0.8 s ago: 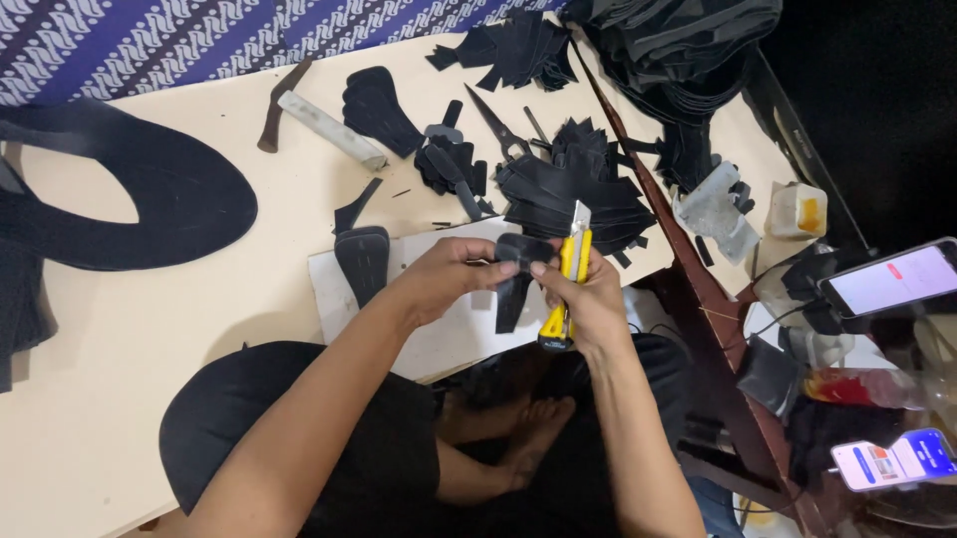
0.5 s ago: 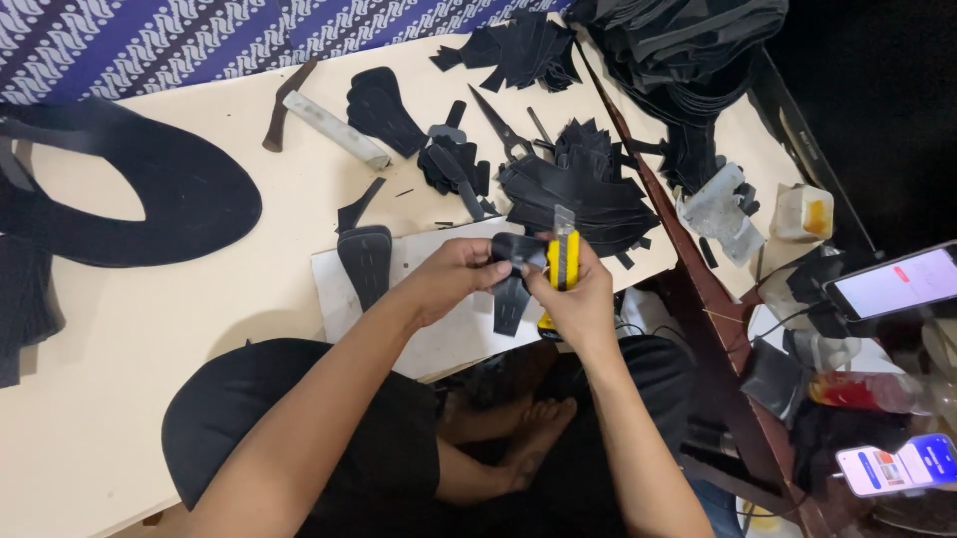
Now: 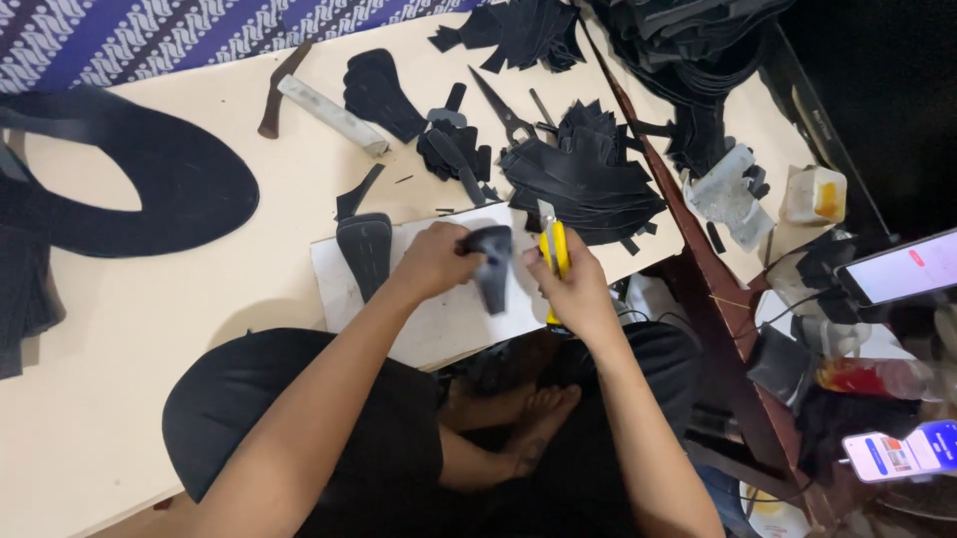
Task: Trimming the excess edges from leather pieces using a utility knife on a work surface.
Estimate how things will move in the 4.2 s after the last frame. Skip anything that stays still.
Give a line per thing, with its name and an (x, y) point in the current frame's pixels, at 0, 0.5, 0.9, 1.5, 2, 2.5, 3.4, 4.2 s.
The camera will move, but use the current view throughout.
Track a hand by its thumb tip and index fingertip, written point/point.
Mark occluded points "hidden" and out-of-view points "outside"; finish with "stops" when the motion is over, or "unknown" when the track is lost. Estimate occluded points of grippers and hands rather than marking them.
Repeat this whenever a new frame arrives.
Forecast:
yellow utility knife: (553, 260) (509, 306) (499, 303) (497, 300) (488, 293) (487, 302) (503, 314) (500, 297)
left hand: (476, 261)/(478, 267) (465, 269)/(472, 235) (464, 266)/(473, 234) (464, 270)/(474, 230) (473, 254)/(472, 237) stops
right hand: (527, 255)/(539, 236) (501, 317)/(501, 277) (497, 315)/(491, 289) (494, 312)/(485, 287) (490, 307)/(485, 275) (492, 316)/(487, 284) (500, 323)/(494, 287) (500, 310)/(496, 276)

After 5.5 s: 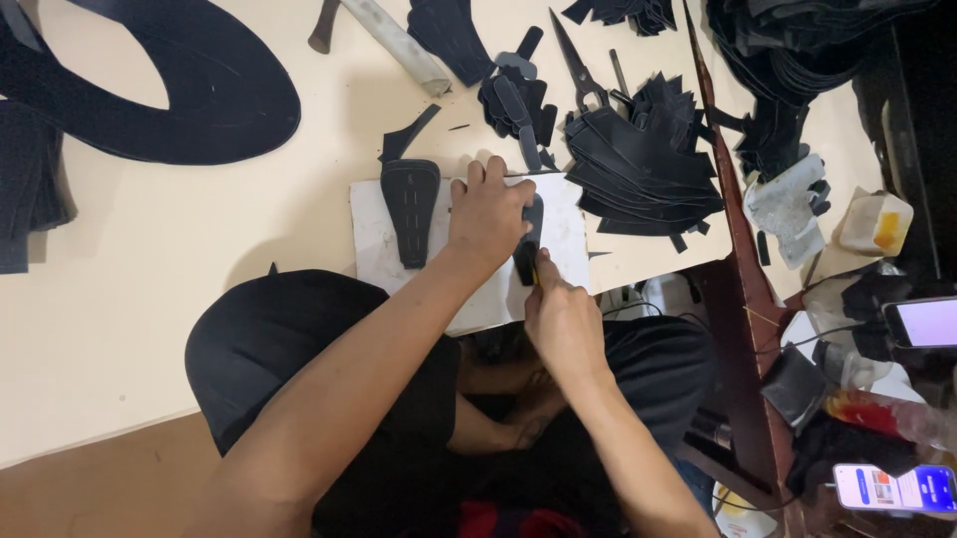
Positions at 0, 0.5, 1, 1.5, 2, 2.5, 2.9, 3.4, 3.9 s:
yellow utility knife: (537, 279) (537, 284) (545, 290) (603, 278) (600, 275) (594, 270) (593, 284) (555, 311) (549, 305)
tapered black leather piece: (529, 233) (530, 235) (530, 234) (580, 236) (595, 234) (564, 207) (530, 231) stops
left hand: (527, 224)/(520, 206) (526, 224)/(521, 205) (524, 222)/(520, 186) (589, 206)/(573, 184) (579, 246)/(586, 257) (561, 215)/(559, 215) (524, 243)/(511, 237) (520, 248)/(528, 233) (518, 253)/(527, 237)
right hand: (540, 295)/(542, 256) (542, 301)/(542, 265) (541, 299)/(544, 263) (580, 246)/(588, 258) (606, 249)/(595, 245) (574, 243)/(577, 241) (590, 272)/(587, 251) (542, 308)/(547, 276) (541, 305)/(541, 286)

